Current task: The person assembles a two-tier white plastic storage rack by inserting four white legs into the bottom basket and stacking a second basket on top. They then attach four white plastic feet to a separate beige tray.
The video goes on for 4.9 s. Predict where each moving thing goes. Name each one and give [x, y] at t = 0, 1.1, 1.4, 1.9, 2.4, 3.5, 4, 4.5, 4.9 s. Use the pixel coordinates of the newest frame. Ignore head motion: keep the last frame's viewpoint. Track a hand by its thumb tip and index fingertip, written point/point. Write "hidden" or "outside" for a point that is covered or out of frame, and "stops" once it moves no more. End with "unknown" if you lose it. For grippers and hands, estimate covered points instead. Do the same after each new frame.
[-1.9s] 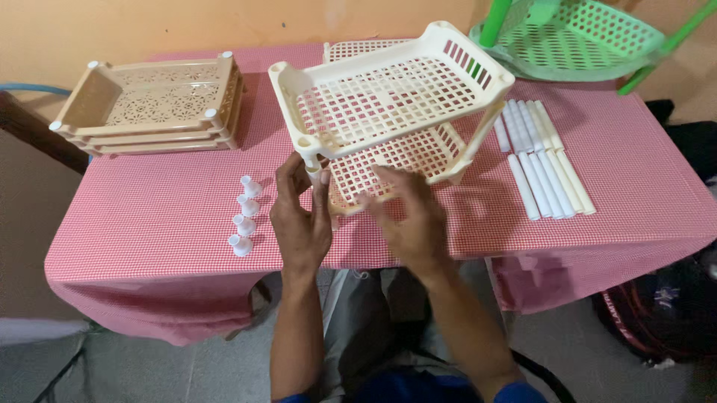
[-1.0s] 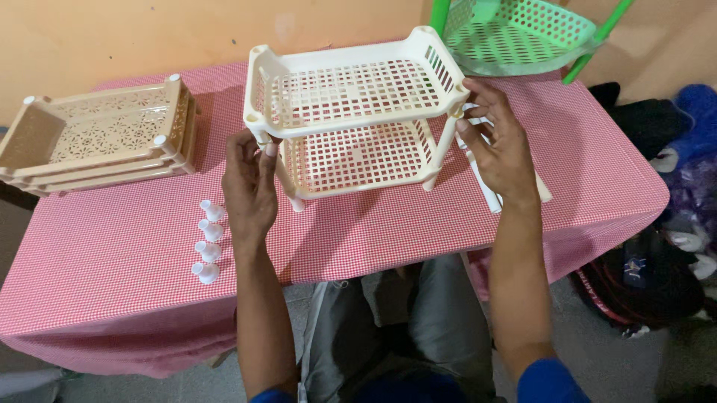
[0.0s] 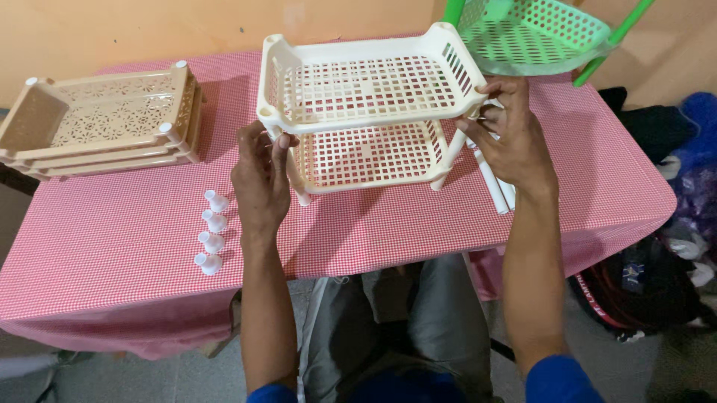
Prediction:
white two-tier plastic rack: [367, 110] [377, 111] [373, 110] [379, 119] [378, 118] [377, 116] stops
left hand: [284, 137]/[273, 125] [293, 142]/[279, 113] [289, 138]/[278, 115] [235, 82]/[247, 69] [282, 47]/[300, 55] [282, 43]/[295, 48] [284, 45]/[297, 51] [280, 46]/[298, 57] [278, 45]/[297, 53]
right hand: [460, 123]/[488, 88] [466, 123]/[492, 99] [466, 122]/[491, 98] [494, 28]/[479, 33] [451, 32]/[441, 44] [495, 87]/[458, 95] [494, 90]/[465, 98] [491, 91]/[465, 99] [501, 84]/[462, 93]

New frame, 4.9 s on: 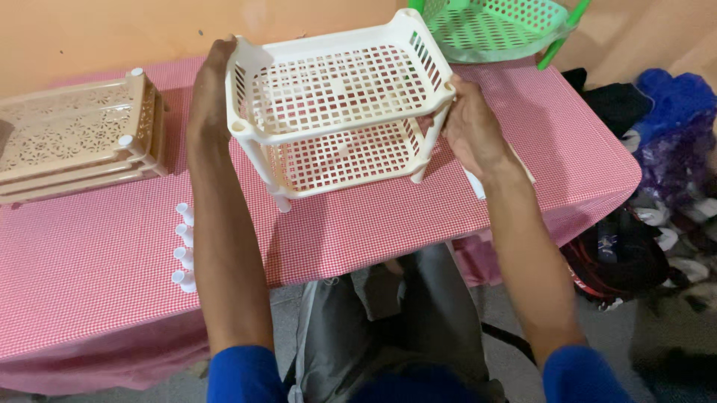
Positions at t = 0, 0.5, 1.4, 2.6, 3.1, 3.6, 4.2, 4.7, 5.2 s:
white two-tier plastic rack: [341, 109] [351, 107] [339, 105] [338, 93] stops
white plastic leg tube: [514, 158] [514, 158] [514, 158] [514, 158] [513, 140] [524, 154] [523, 179] [398, 189] [298, 181]
left hand: [228, 42]/[252, 48] [236, 34]/[270, 42] [231, 36]/[261, 47] [511, 195]/[497, 163] [517, 194]/[512, 164] [524, 195]/[510, 162] [510, 192]/[495, 152] [363, 194]/[352, 172] [246, 202]/[238, 185]
right hand: [465, 75]/[427, 84] [420, 7]/[409, 21] outside/[401, 21] [527, 179]/[530, 154] [521, 184]/[526, 166] [525, 193]/[540, 180] [550, 214]/[560, 204] [447, 208]/[446, 194] [366, 179]/[361, 157]

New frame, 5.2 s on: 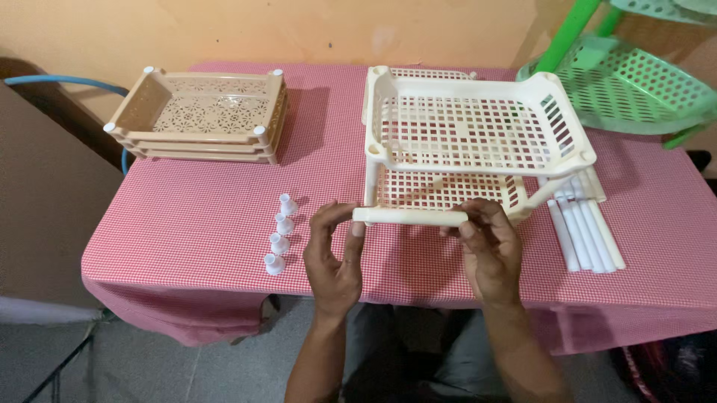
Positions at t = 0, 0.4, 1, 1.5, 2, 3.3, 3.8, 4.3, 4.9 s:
white plastic leg tube: [410, 216] [417, 194] [388, 171] [402, 146] [389, 180] [399, 95] [382, 84] [370, 89] [367, 94]
left hand: [360, 224]/[356, 208] [365, 224]/[363, 215] [361, 204]/[389, 221] [383, 195]/[378, 172] [349, 187]/[335, 157] [381, 168]/[348, 133] [373, 161]/[364, 146] [365, 157]/[369, 146] [367, 156]/[368, 147]
right hand: [467, 227]/[465, 205] [457, 188]/[464, 154] [388, 180]/[389, 144] [397, 157]/[406, 114] [419, 200]/[432, 174] [397, 105]/[426, 40] [382, 90]/[401, 29] [366, 103]/[357, 70] [364, 111]/[361, 82]

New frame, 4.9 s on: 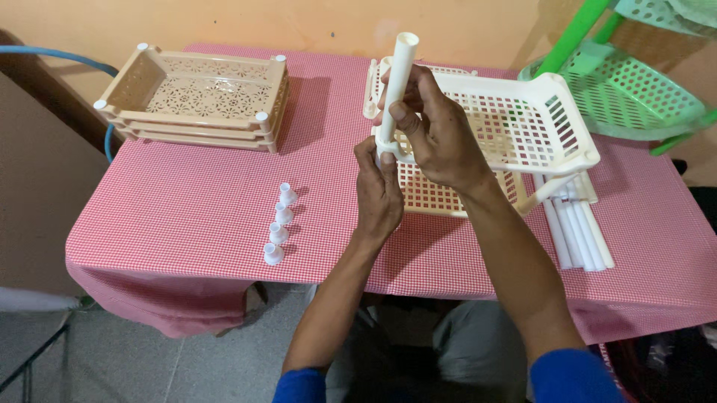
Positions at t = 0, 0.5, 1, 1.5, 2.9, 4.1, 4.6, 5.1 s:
white plastic leg tube: [589, 187] [589, 187] [589, 187] [589, 187] [601, 178] outside [697, 113] [693, 115]
left hand: [385, 152]/[385, 143] [388, 153]/[386, 138] [389, 162]/[369, 144] [538, 236]/[539, 207] [577, 187]/[578, 159] [646, 187]/[671, 135] [586, 182]/[606, 139] [589, 180]/[603, 139]
right hand: [392, 107]/[389, 77] [393, 107]/[390, 85] [411, 137]/[423, 87] [570, 205]/[595, 173] [599, 199]/[600, 191] outside outside [709, 99]/outside

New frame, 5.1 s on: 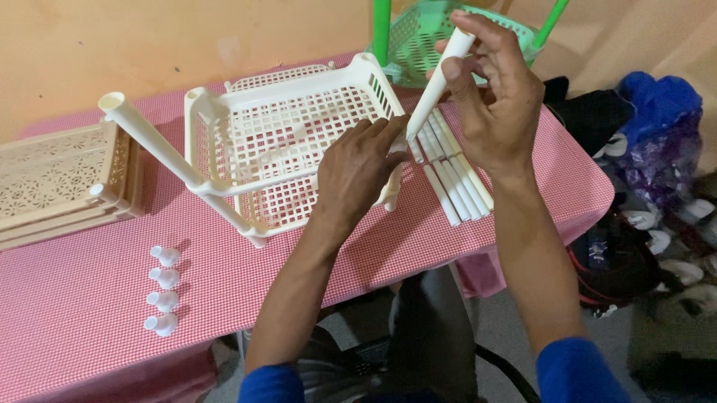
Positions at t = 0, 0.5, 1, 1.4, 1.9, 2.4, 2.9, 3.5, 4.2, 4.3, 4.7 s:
white plastic leg tube: [438, 85] [440, 78] [432, 84] [428, 85] [434, 83] [433, 84] [430, 85] [425, 86] [419, 87] stops
left hand: [412, 159]/[406, 115] [404, 177]/[383, 165] [386, 130]/[415, 154] [384, 135]/[415, 150] [394, 124]/[413, 138] [396, 126]/[413, 134] [405, 149]/[416, 137] [406, 148]/[419, 150] [404, 146]/[416, 145] [406, 146]/[418, 150] [399, 144]/[409, 135]
right hand: [446, 64]/[459, 29] [453, 60]/[465, 23] [439, 65]/[448, 27] [436, 64]/[445, 26] [441, 62]/[452, 28] [444, 64]/[448, 33] [440, 64]/[441, 37] [438, 68]/[434, 49] [420, 78]/[425, 33] [419, 81]/[428, 27] [429, 88]/[454, 22]

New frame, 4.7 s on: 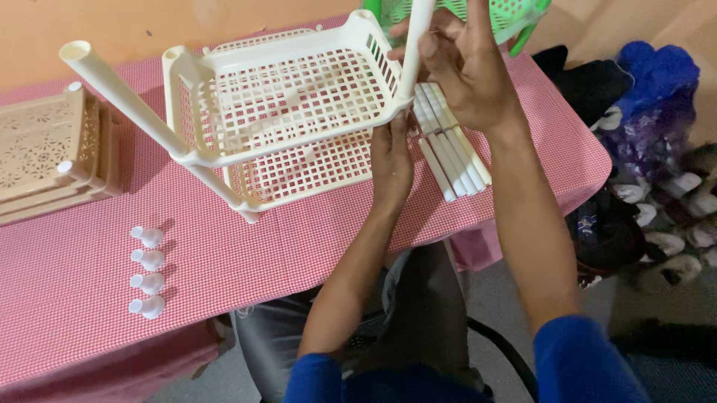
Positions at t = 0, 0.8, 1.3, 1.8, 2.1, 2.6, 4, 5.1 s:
white two-tier plastic rack: [294, 116] [306, 118] [295, 153] [332, 163] [311, 159] [301, 159] [286, 154] [305, 149]
white plastic leg tube: [127, 101] [127, 101] [127, 101] hidden hidden hidden hidden [376, 16]
white plastic leg tube: [414, 47] [435, 42] [424, 135] [358, 167] [260, 156] [218, 161] [76, 104] [129, 51]
left hand: [396, 115]/[406, 106] [347, 209]/[314, 184] [379, 258]/[328, 220] [364, 259]/[332, 234] [300, 247]/[276, 226] [274, 249]/[253, 229] [292, 270]/[266, 249] [245, 240]/[215, 234]
right hand: [432, 48]/outside [402, 158]/[402, 126] [385, 232]/[390, 216] [342, 259]/[349, 241] [352, 260]/[357, 241] [374, 225]/[374, 206] [382, 140]/[382, 119] [402, 184]/[411, 160]

